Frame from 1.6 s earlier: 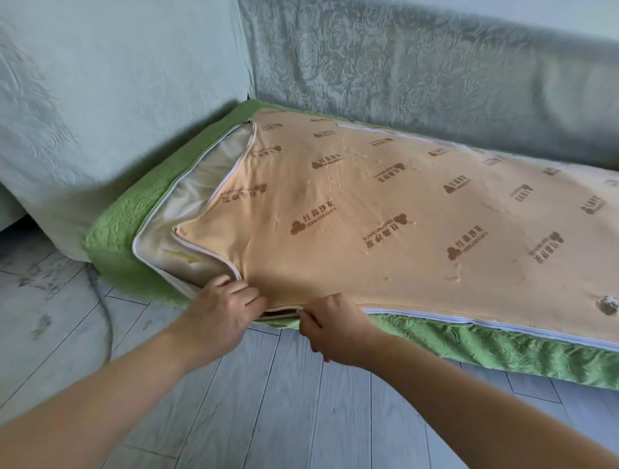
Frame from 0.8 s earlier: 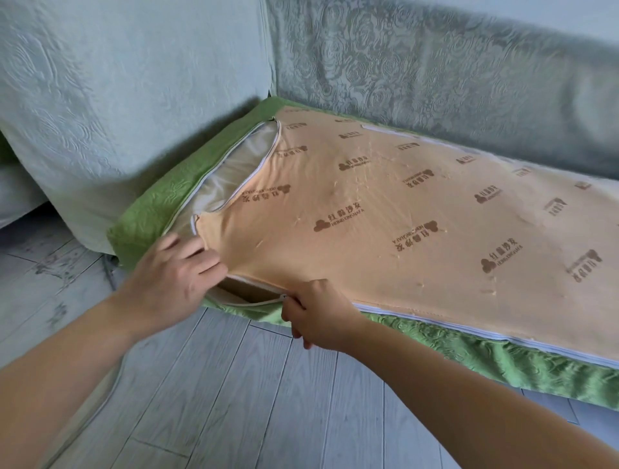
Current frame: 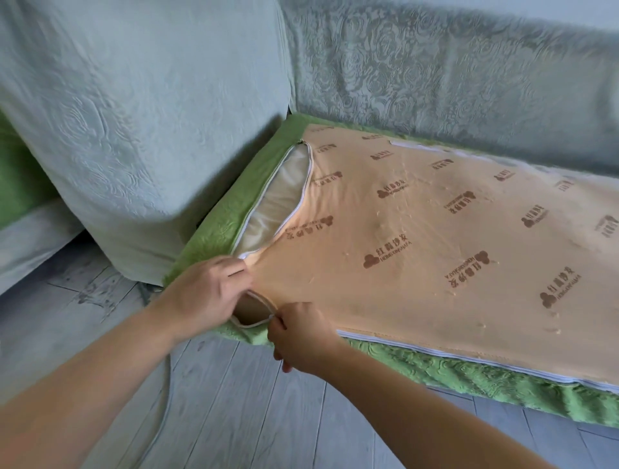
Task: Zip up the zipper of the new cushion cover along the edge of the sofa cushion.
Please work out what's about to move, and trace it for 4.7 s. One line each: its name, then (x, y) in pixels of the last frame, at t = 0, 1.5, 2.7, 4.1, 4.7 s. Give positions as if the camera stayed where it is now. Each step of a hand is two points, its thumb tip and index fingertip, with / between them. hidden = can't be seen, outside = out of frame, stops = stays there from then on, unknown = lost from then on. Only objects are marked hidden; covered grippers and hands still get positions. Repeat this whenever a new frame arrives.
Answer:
sofa cushion with green cover and peach underside: (532, 276) (436, 234) (433, 240) (437, 199) (424, 197)
left hand: (242, 279)/(236, 290) (219, 311)/(228, 313) (236, 305)/(224, 326) (247, 234)/(231, 247) (267, 191)/(264, 194)
right hand: (280, 320)/(281, 348) (229, 288)/(218, 286) (229, 261)/(235, 263) (269, 180)/(268, 185) (273, 177)/(271, 182)

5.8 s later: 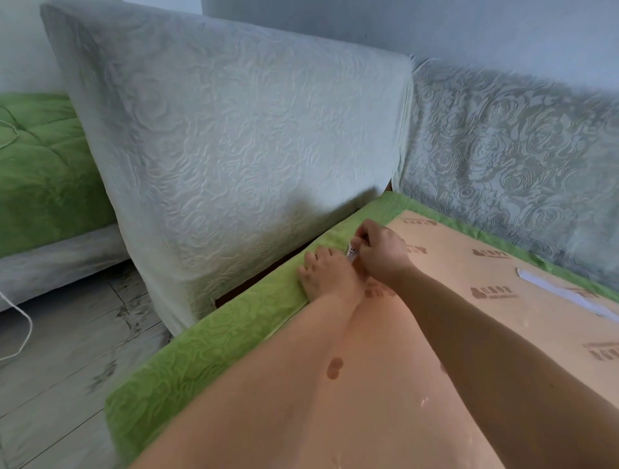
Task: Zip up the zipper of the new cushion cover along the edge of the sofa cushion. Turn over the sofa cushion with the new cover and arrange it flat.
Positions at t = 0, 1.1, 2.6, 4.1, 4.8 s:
sofa cushion with green cover and peach underside: (542, 382) (518, 361) outside hidden hidden
left hand: (361, 263)/(334, 255) (352, 261)/(345, 269) outside outside unknown
right hand: (358, 238)/(356, 239) (391, 223)/(387, 223) outside unknown

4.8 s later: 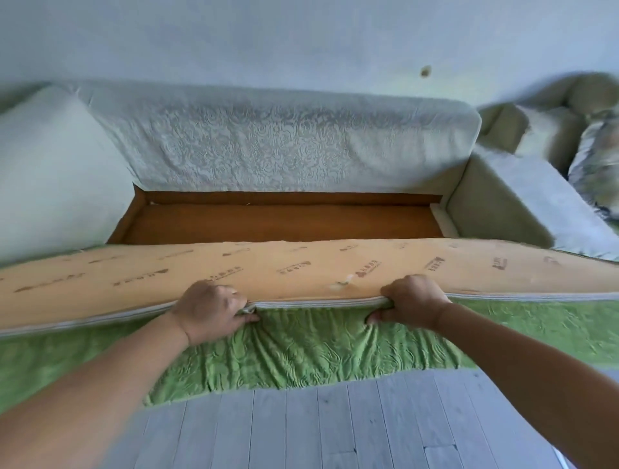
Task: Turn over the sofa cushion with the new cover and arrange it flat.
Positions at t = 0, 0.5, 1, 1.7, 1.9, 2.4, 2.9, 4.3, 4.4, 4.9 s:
sofa cushion with green cover and peach underside: (309, 290) (293, 237) (319, 156) (327, 142) (330, 152) (364, 181) (345, 229) (272, 264) stops
left hand: (264, 304)/(228, 314) (263, 202)/(241, 199) (252, 106)/(248, 110) (312, 97)/(279, 117) (311, 111)/(278, 121) (317, 109)/(268, 134) (309, 146)/(276, 147) (354, 140)/(345, 140) (359, 142)/(351, 140) (444, 147)/(434, 141)
right hand: (364, 317)/(389, 301) (353, 200)/(375, 187) (372, 117)/(367, 103) (367, 111)/(388, 118) (376, 120)/(399, 126) (417, 117)/(444, 129) (401, 144)/(424, 164) (411, 150)/(407, 144) (417, 149)/(414, 143) (496, 155)/(491, 149)

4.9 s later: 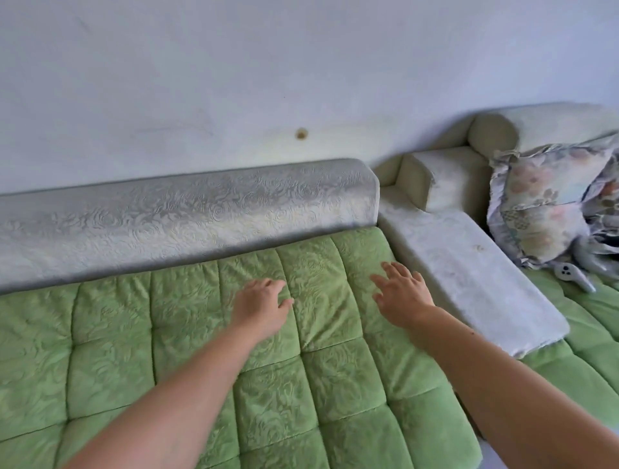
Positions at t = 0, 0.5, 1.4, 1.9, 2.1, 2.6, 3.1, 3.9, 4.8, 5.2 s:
sofa cushion with green cover and peach underside: (164, 382) (164, 382) (264, 346) (252, 367) (244, 367) (258, 364) (242, 379) (233, 403) (230, 392) (211, 384)
left hand: (293, 294)/(285, 278) (337, 266)/(322, 255) (325, 293)/(317, 270) (333, 288)/(320, 267) (348, 323)/(331, 302) (374, 375)/(353, 356) (397, 447)/(359, 414) outside (374, 445)/(366, 434) (333, 433)/(315, 410)
right hand: (374, 289)/(368, 271) (386, 261)/(379, 245) (352, 284)/(331, 268) (358, 284)/(349, 266) (379, 318)/(375, 296) (399, 367)/(404, 344) (424, 392)/(454, 388) (455, 401)/(463, 415) (386, 420)/(385, 392) (353, 425)/(352, 395)

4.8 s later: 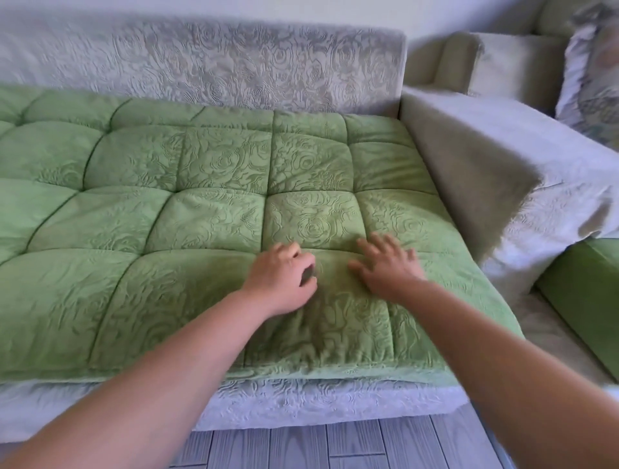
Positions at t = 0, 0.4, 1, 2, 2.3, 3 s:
sofa cushion with green cover and peach underside: (164, 227) (152, 227) (120, 219) (120, 219) (120, 219) (124, 204)
left hand: (320, 274)/(314, 267) (266, 262)/(253, 242) outside outside outside (19, 153)/(46, 133)
right hand: (350, 258)/(359, 232) (299, 263)/(313, 239) outside outside/(14, 19) (12, 103)/(42, 84) (55, 152)/(74, 137)

